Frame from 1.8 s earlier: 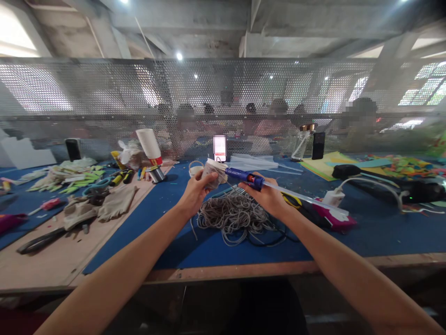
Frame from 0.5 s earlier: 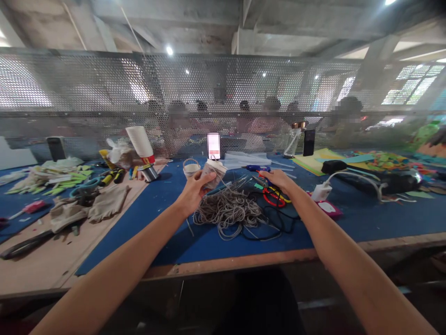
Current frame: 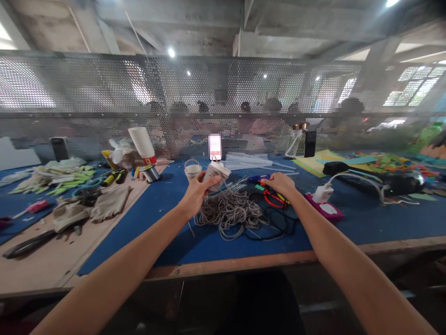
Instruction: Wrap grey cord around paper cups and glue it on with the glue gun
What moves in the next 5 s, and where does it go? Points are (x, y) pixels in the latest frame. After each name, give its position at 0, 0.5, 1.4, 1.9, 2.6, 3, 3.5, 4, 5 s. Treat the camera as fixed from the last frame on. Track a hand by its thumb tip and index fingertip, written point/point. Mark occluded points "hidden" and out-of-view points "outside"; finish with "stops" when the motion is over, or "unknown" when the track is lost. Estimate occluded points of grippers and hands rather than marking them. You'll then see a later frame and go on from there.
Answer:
right hand: (263, 180)/(269, 185) (230, 181)/(232, 180) (232, 180)/(235, 185) stops

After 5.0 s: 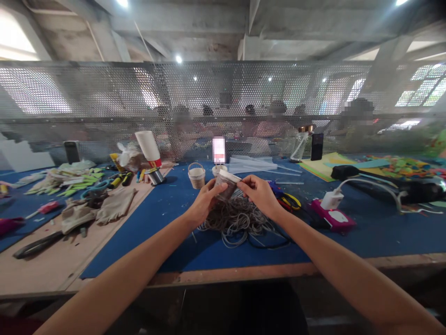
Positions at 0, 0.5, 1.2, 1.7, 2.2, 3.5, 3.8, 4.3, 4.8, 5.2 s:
cord-wrapped paper cup: (226, 185) (225, 184) (223, 181) (223, 181) (220, 180) (220, 181) (222, 182) (220, 182) (218, 180) (216, 179)
blue glue gun: (274, 188) (274, 188) (274, 188) (274, 188) (274, 188) (265, 184) (268, 173) (266, 157) (253, 173) (248, 180)
left hand: (227, 184)/(228, 180) (232, 188)/(226, 181) (231, 187)/(219, 177) (231, 188)/(218, 177) (226, 184)/(216, 176) (221, 178)/(224, 178) (222, 179)/(226, 181) (226, 183)/(221, 177) (225, 183)/(217, 176) (225, 182)/(215, 175)
right hand: (237, 183)/(241, 187) (236, 184)/(239, 187) (234, 188)/(237, 191) (238, 184)/(240, 189) (231, 198)/(231, 203) (269, 186)/(278, 192) (273, 177)/(276, 185) (263, 167)/(266, 172) (247, 181)/(248, 181) (243, 187)/(249, 186)

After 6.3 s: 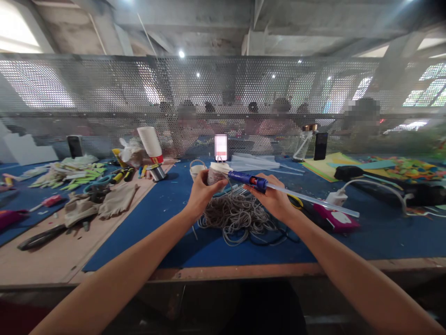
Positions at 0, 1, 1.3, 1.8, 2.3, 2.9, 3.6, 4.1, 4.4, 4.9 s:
blue glue gun: (248, 181) (249, 180) (250, 180) (250, 179) (251, 179) (251, 179) (252, 178) (255, 173) (263, 167) (266, 175)
right hand: (246, 187)/(251, 186) (248, 186)/(253, 186) (248, 186)/(253, 186) (249, 186)/(254, 185) (249, 185)/(255, 186) (250, 185)/(255, 185) (250, 183)/(255, 183) (249, 180)/(254, 177) (256, 174)/(261, 178) (263, 181)/(267, 183)

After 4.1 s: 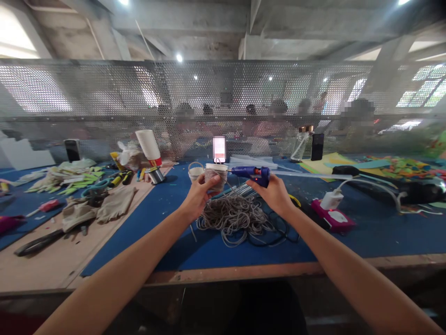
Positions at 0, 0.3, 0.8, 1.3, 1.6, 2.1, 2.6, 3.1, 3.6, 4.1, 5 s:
cord-wrapped paper cup: (215, 178) (216, 178) (217, 179) (219, 180) (220, 181) (222, 181) (223, 182) stops
blue glue gun: (252, 174) (259, 169) (263, 176) (264, 182) (265, 185) (278, 188) stops
left hand: (220, 176)/(218, 174) (221, 177)/(220, 175) (223, 179)/(221, 177) (224, 179)/(222, 178) (226, 182)/(221, 178) (232, 187)/(220, 177) (232, 188)/(222, 178) stops
right hand: (247, 181)/(252, 178) (253, 175)/(259, 179) (261, 182)/(265, 184) (269, 183)/(274, 191) (271, 185)/(276, 193) (232, 193)/(236, 188) (236, 190)/(238, 192) (243, 183)/(239, 189) (244, 181)/(241, 188) stops

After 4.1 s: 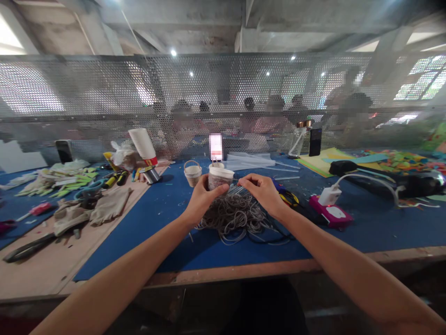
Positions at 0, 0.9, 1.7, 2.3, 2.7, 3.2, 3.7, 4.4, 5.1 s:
cord-wrapped paper cup: (220, 181) (222, 182) (223, 184) (225, 185) (224, 182) (226, 181) (213, 177) stops
blue glue gun: (276, 185) (276, 185) (276, 185) (276, 185) (276, 185) (276, 185) (276, 185) (276, 185) (266, 155)
left hand: (228, 184)/(219, 176) (229, 186)/(222, 177) (231, 187)/(225, 179) (231, 187)/(228, 179) (229, 186)/(229, 179) (232, 187)/(223, 179) (220, 178)/(212, 173) stops
right hand: (240, 180)/(238, 186) (240, 179)/(240, 186) (239, 181)/(240, 188) (239, 181)/(240, 188) (232, 188)/(234, 185) (231, 188)/(236, 183) (237, 186)/(231, 197) (271, 179)/(279, 177) (267, 159)/(272, 163)

